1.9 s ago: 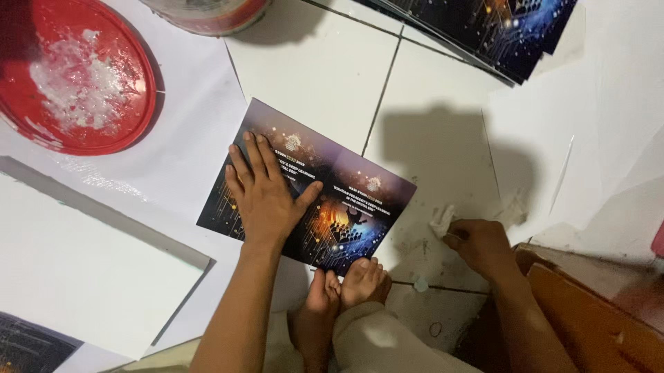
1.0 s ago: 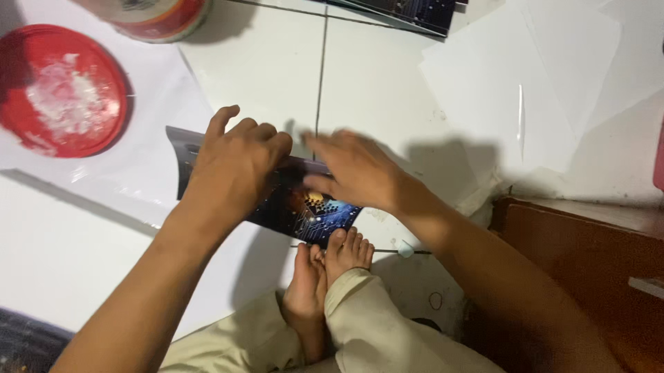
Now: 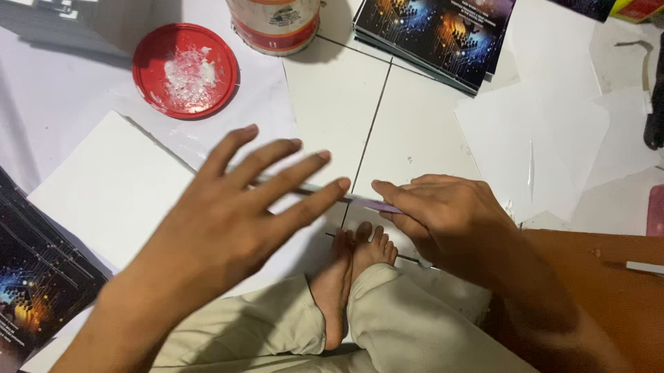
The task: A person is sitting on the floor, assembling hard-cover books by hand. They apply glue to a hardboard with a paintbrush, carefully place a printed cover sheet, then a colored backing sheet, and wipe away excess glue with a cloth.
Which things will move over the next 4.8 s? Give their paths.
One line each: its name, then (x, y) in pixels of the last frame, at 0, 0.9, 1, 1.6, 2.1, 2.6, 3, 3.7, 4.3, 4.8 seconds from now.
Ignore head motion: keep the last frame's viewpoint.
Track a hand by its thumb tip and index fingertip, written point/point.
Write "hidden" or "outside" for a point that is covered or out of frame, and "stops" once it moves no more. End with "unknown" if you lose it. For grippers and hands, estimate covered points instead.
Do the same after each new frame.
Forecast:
printed purple-black booklet: (311, 195) (318, 291) (317, 290) (404, 181) (463, 37) (430, 40) (430, 42) (422, 49) (415, 94) (405, 164)
stack of printed booklets with teal backs: (436, 31) (436, 31) (436, 31) (436, 31) (436, 31) (436, 31) outside outside (450, 22) (428, 110)
left hand: (282, 220)/(340, 193) outside/(189, 351) outside/(178, 343) (311, 153)/(323, 153) outside/(402, 6) (383, 15)/(364, 12) (389, 7)/(372, 8) outside/(374, 13) (389, 46)/(369, 54) (356, 135)/(345, 138)
right hand: (388, 216)/(379, 192) (407, 321)/(378, 275) (409, 314)/(383, 273) (475, 170)/(441, 149) outside (463, 53)/(488, 58) (470, 39)/(487, 46) (475, 41)/(477, 58) (470, 68)/(476, 73) (456, 105)/(477, 104)

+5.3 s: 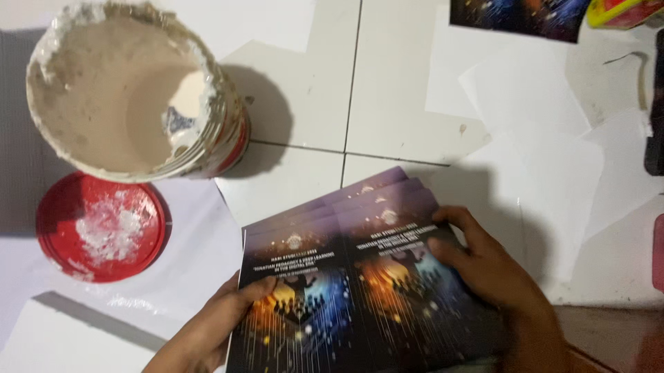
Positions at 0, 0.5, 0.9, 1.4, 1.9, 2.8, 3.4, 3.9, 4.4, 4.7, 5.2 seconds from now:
printed purple-black booklet: (358, 290) (346, 319) (329, 285) (304, 183) (327, 199) hidden hidden hidden hidden hidden hidden
stack of printed booklets with teal backs: (358, 285) (354, 323) (342, 331) (322, 234) (339, 249) (322, 278) (323, 280) (338, 247) (331, 250) (341, 290) (344, 273)
left hand: (277, 285)/(283, 277) (260, 320)/(277, 333) (254, 285)/(280, 286) (256, 312)/(244, 285) (242, 318)/(234, 286) (269, 298)/(245, 267) (272, 290)/(247, 268) (267, 328)/(227, 280) (268, 307)/(235, 264) (272, 350)/(239, 296) (278, 332)/(249, 298)
right hand: (435, 246)/(434, 226) (469, 251)/(409, 266) (450, 260)/(436, 253) (405, 271)/(409, 239) (450, 271)/(453, 245) (402, 267)/(402, 262) (394, 283)/(404, 254) (396, 307)/(420, 260) (408, 320)/(427, 275) (404, 325)/(439, 283) (402, 301)/(418, 287)

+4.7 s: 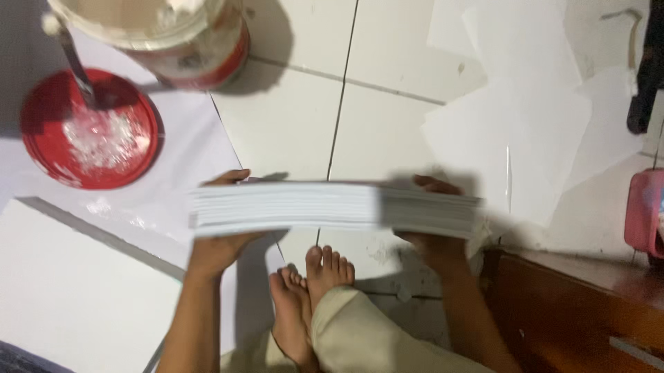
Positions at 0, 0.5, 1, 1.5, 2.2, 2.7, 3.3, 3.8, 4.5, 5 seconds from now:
printed purple-black booklet: hidden hidden hidden hidden outside outside (382, 3) (377, 20) (411, 19) (410, 12)
stack of printed booklets with teal backs: (334, 207) (337, 199) (335, 187) (344, 192) outside outside outside outside (413, 9) outside
left hand: (266, 233)/(235, 186) (272, 226)/(244, 193) (274, 210)/(249, 173) (280, 195)/(259, 165) outside (296, 54)/outside outside outside outside outside
right hand: (395, 231)/(433, 192) (393, 223)/(408, 218) (398, 218)/(417, 199) (409, 209)/(427, 191) (459, 37)/(469, 29) (459, 91)/(478, 35) (387, 87)/(375, 91) (380, 99)/(370, 101) (400, 66)/(385, 79) (485, 37)/(515, 30)

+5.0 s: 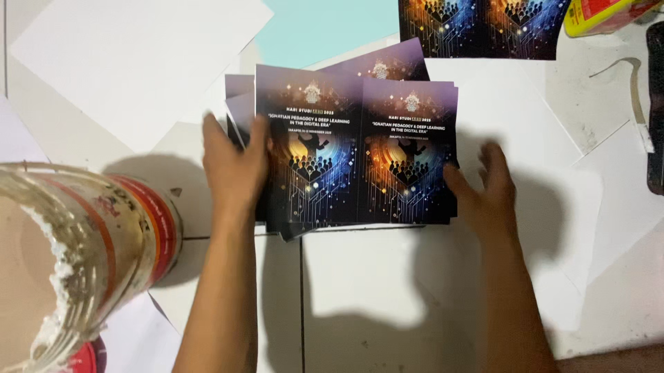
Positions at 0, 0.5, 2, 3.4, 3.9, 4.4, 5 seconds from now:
printed purple-black booklet: (358, 147) (328, 147) (289, 175) stops
stack of printed booklets with teal backs: (351, 145) (325, 145) (309, 164) stops
left hand: (260, 118)/(210, 114) (263, 147)/(212, 124) outside outside outside outside outside
right hand: (449, 173)/(484, 149) (395, 137)/(412, 120) (452, 248)/(439, 273) outside outside outside outside

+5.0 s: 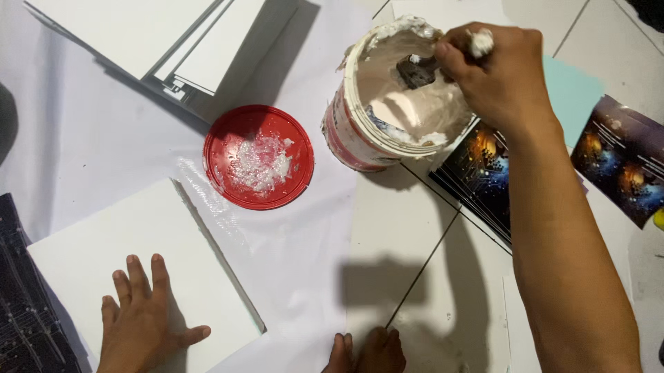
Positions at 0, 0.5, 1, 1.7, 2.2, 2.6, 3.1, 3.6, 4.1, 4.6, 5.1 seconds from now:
glue paintbrush: (441, 60) (466, 159) (511, 126) (275, 190) (244, 152) (227, 173) (221, 175) (245, 209) (256, 224) (242, 228) (236, 237)
right hand: (435, 58)/(435, 53) (476, 213)/(476, 192) (573, 133)/(595, 141) (284, 188)/(288, 191) (243, 144)/(242, 150) (233, 158)/(229, 161) (232, 161)/(226, 167) (256, 195)/(251, 200) (265, 211)/(261, 220) (242, 233)/(242, 237) (248, 236)/(247, 239)

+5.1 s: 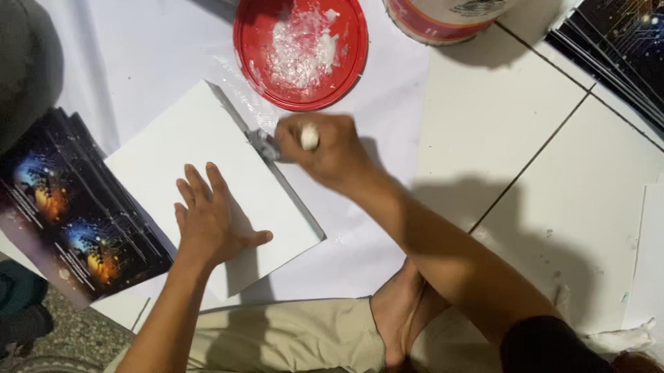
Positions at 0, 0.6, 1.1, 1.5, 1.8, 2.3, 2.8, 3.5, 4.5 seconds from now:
glue paintbrush: (282, 143) (312, 181) (348, 204) (368, 265) (339, 210) (317, 191) (313, 168) (246, 99) (228, 25)
right hand: (284, 134)/(284, 138) (319, 178)/(317, 183) (351, 202)/(349, 207) (373, 276)/(365, 262) (338, 192)/(339, 205) (325, 171)/(320, 186) (316, 153)/(314, 166) (253, 69)/(254, 85) (234, 6)/(229, 20)

